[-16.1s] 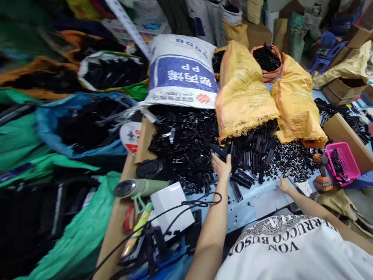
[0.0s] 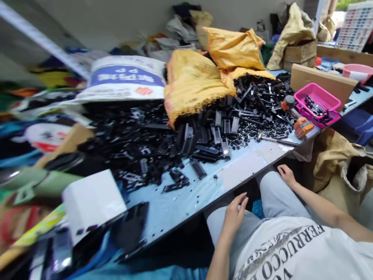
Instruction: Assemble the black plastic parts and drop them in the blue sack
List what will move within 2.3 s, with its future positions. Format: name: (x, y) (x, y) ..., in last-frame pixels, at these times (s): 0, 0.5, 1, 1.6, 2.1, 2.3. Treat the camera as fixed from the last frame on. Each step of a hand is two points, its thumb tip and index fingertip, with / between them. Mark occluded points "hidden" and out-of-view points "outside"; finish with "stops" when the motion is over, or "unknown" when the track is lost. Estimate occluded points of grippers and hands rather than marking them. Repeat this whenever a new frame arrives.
long black plastic part: hidden hidden (221, 156) (233, 151) (243, 160) (247, 160)
small black plastic part: hidden hidden hidden hidden (239, 175) (231, 179)
left hand: (246, 200)/(247, 195) (223, 202)/(226, 196) (168, 157)/(160, 158) (181, 159)/(184, 161) (238, 179)/(239, 175) (232, 181)/(231, 177)
right hand: (280, 169)/(278, 169) (252, 168)/(251, 167) (216, 154)/(221, 143) (230, 145)/(229, 144) (242, 154)/(241, 151) (244, 153)/(242, 152)

